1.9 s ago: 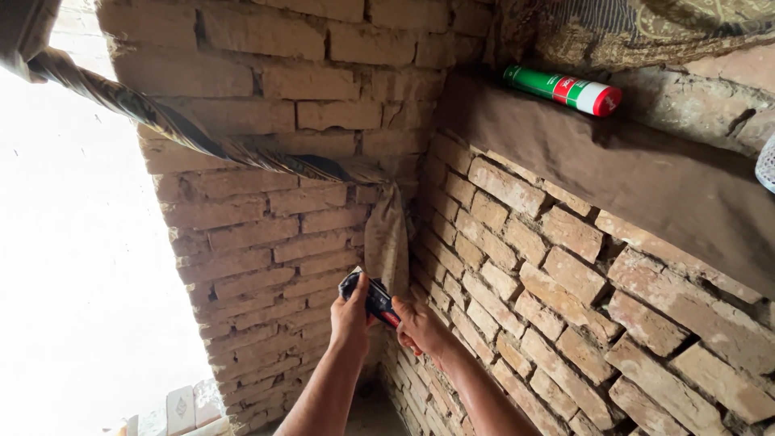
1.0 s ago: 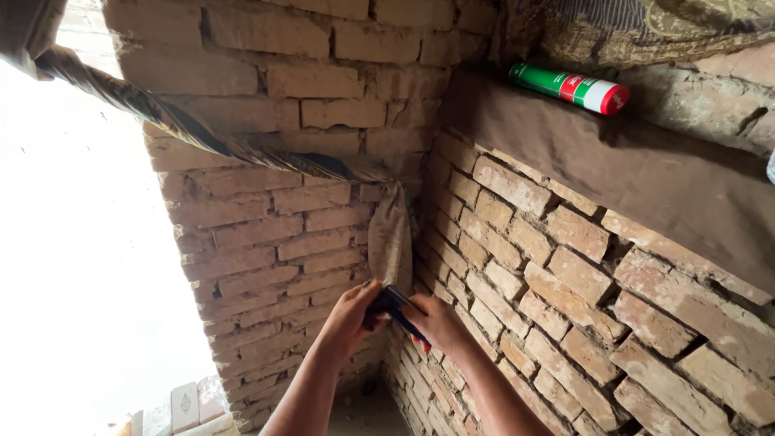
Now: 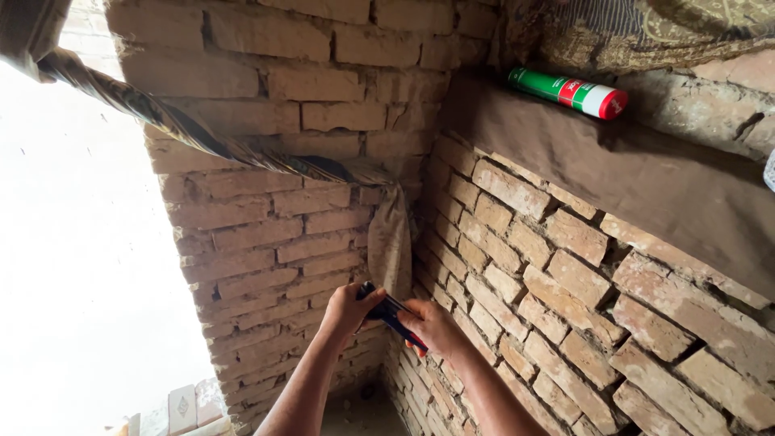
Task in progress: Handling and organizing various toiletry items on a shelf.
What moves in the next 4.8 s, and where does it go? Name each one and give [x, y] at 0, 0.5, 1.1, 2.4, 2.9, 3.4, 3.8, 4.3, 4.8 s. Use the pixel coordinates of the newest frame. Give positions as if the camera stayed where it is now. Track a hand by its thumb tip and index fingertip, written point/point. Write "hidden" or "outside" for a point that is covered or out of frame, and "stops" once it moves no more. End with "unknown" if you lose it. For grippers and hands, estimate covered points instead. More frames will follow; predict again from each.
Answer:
Colgate toothpaste tube: [396, 316] [396, 309] [433, 284] [441, 290] [440, 279] [448, 278] [448, 274] [440, 269] [442, 271]
small dark cloth: [367, 296] [367, 293] [406, 316] [407, 313] [402, 311] [397, 299] stops
left hand: [386, 290]/[377, 305] [354, 266]/[365, 288] [427, 319]/[408, 280] [420, 327]/[394, 308] [422, 319]/[406, 326] [405, 299]/[410, 301] [408, 295]/[407, 301] [406, 295]/[408, 299] [406, 294]/[413, 306]
right hand: [400, 311]/[394, 316] [397, 305]/[394, 312] [433, 284]/[435, 289] [424, 293]/[435, 287] [432, 287]/[436, 263] [443, 278]/[443, 265] [439, 277]/[439, 266] [417, 283]/[422, 289] [417, 291]/[426, 274]

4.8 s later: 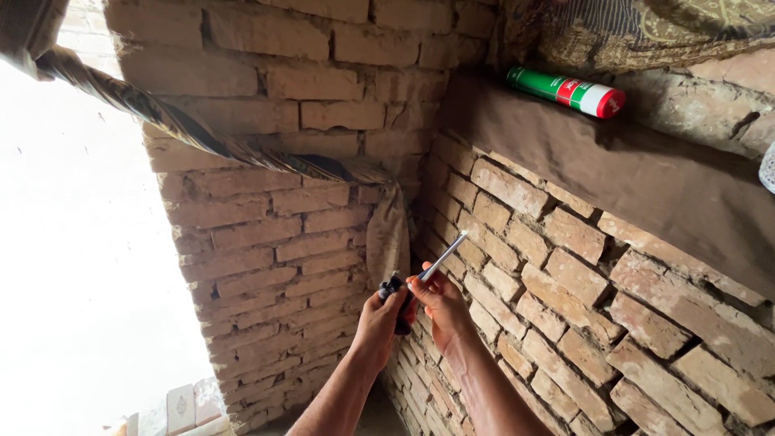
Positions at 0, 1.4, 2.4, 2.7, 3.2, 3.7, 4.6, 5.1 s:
Colgate toothpaste tube: [438, 263] [393, 257] [351, 275] [351, 278] [351, 283] [352, 288] [360, 280] [373, 274]
small dark cloth: [392, 289] [396, 297] [378, 288] [376, 278] [366, 272] [338, 266] [345, 279] [379, 289]
left hand: [402, 285]/[409, 297] [388, 275]/[400, 269] [369, 274]/[373, 282] [360, 272]/[364, 275] [348, 269]/[351, 273] [328, 263]/[330, 265] [370, 273]/[378, 279] [365, 271]/[389, 278]
right hand: [414, 282]/[422, 265] [425, 272]/[414, 277] [388, 296]/[380, 288] [387, 298]/[380, 289] [388, 301]/[381, 290] [392, 305]/[383, 297] [392, 303]/[393, 299] [394, 299]/[403, 297]

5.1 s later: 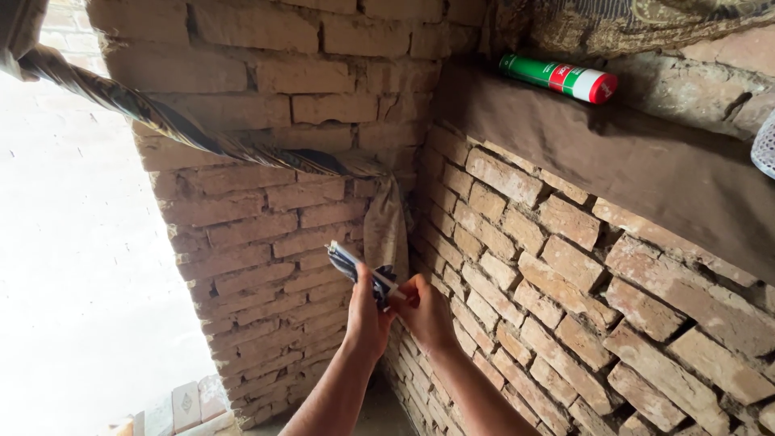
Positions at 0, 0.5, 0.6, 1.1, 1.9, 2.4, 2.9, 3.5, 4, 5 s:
Colgate toothpaste tube: [366, 270] [372, 263] [372, 263] [377, 269] [384, 256] [363, 259] [354, 267] [349, 276] [347, 279] [349, 285]
small dark cloth: [373, 285] [380, 292] [379, 293] [331, 267] [395, 289] [378, 286] [369, 287] [374, 290] [362, 287] [337, 277]
left hand: [358, 267]/[382, 273] [356, 275]/[378, 270] [358, 277]/[373, 266] [309, 269]/[314, 259] [390, 280]/[390, 259] [375, 274]/[379, 274] [386, 278]/[383, 282] [364, 272]/[367, 277] [348, 270]/[351, 274] [328, 267]/[332, 271]
right hand: [388, 294]/[397, 292] [394, 293]/[408, 295] [395, 292]/[408, 296] [408, 290]/[417, 294] [403, 289]/[412, 288] [398, 284]/[395, 286] [396, 282]/[389, 286] [389, 290]/[387, 294] [381, 297]/[385, 298] [388, 299]/[387, 301]

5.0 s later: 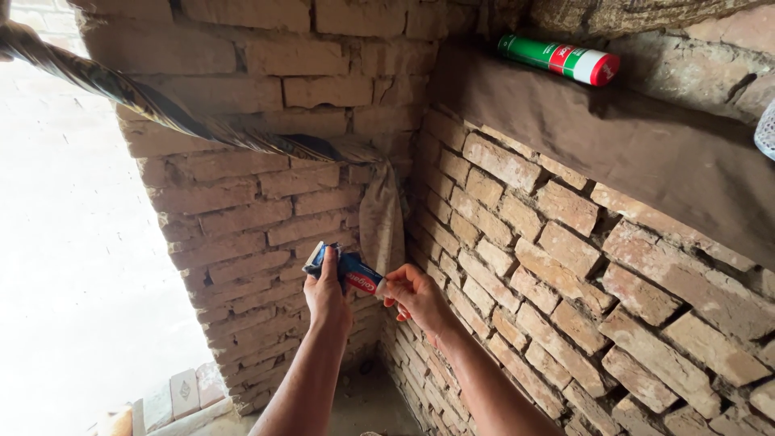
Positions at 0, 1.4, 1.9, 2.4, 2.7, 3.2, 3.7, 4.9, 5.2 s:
Colgate toothpaste tube: [348, 269] [366, 246] [375, 237] [423, 247] [444, 246] [454, 246] [492, 258] outside outside
small dark cloth: [335, 262] [375, 274] [385, 275] [409, 289] [409, 284] [417, 287] [441, 293] outside outside
left hand: [326, 251]/[330, 255] [397, 265]/[394, 272] [407, 273]/[405, 274] [431, 297]/[421, 299] [427, 285]/[425, 292] [421, 274]/[433, 289] [446, 279]/[458, 300] outside outside
right hand: [387, 283]/[387, 285] [401, 277]/[398, 280] [418, 266]/[414, 267] [424, 258]/[420, 267] [440, 260]/[438, 264] [452, 264]/[448, 265] [488, 274]/[485, 272] outside outside

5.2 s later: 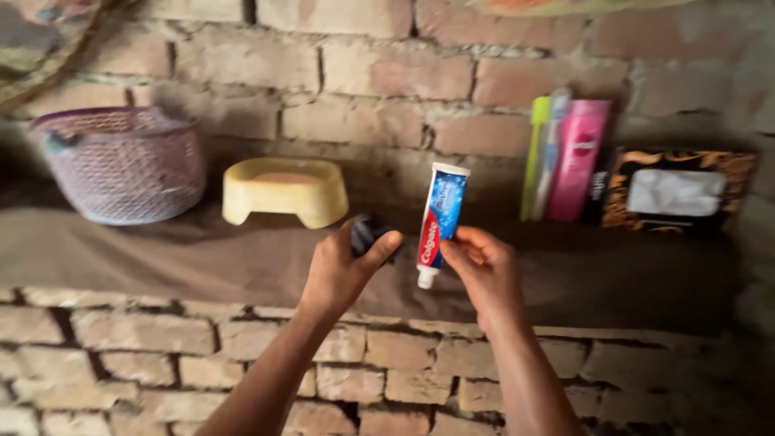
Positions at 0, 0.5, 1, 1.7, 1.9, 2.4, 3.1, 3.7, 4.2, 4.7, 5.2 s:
Colgate toothpaste tube: [441, 222] [516, 172] [513, 176] [505, 167] [515, 160] [516, 162] [520, 160] stops
small dark cloth: [368, 236] [400, 181] [409, 197] stops
left hand: [398, 237]/[377, 239] [445, 219]/[403, 180] [492, 184]/[482, 166] [499, 175]/[491, 184] [510, 169]/[504, 177] [508, 173]/[500, 168] [513, 169]/[499, 168] [517, 169]/[505, 169] [516, 164]/[502, 166] [518, 175]/[505, 168] [477, 195]/[474, 174]
right hand: [444, 244]/[442, 232] [518, 191]/[519, 184] [512, 196]/[513, 184] [522, 188]/[533, 171] [538, 187]/[561, 162] [543, 186]/[577, 161] [541, 185]/[573, 159] [541, 185]/[573, 160] [540, 183]/[572, 158] [541, 182]/[575, 157] [538, 186]/[565, 158]

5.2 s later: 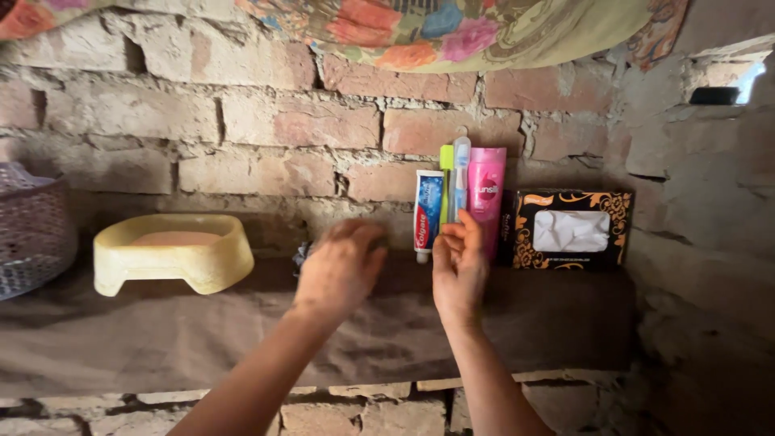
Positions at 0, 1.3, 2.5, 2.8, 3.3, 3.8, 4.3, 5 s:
small dark cloth: [302, 256] hidden [305, 289] [220, 264] outside outside outside outside
lilac plastic mesh basket: [27, 230] [27, 230] [27, 230] [27, 230] [27, 230] [103, 240] [97, 241] [88, 257]
left hand: [382, 251]/[378, 230] [326, 264]/[324, 256] [304, 277]/[311, 258] [220, 254]/[232, 228] outside outside outside outside
right hand: [438, 238]/[459, 211] [330, 291]/[357, 253] [348, 288]/[365, 257] [290, 269]/[299, 237] [93, 226]/[89, 181] [61, 238]/[73, 203] [51, 274]/[56, 243] [29, 296]/[32, 267]

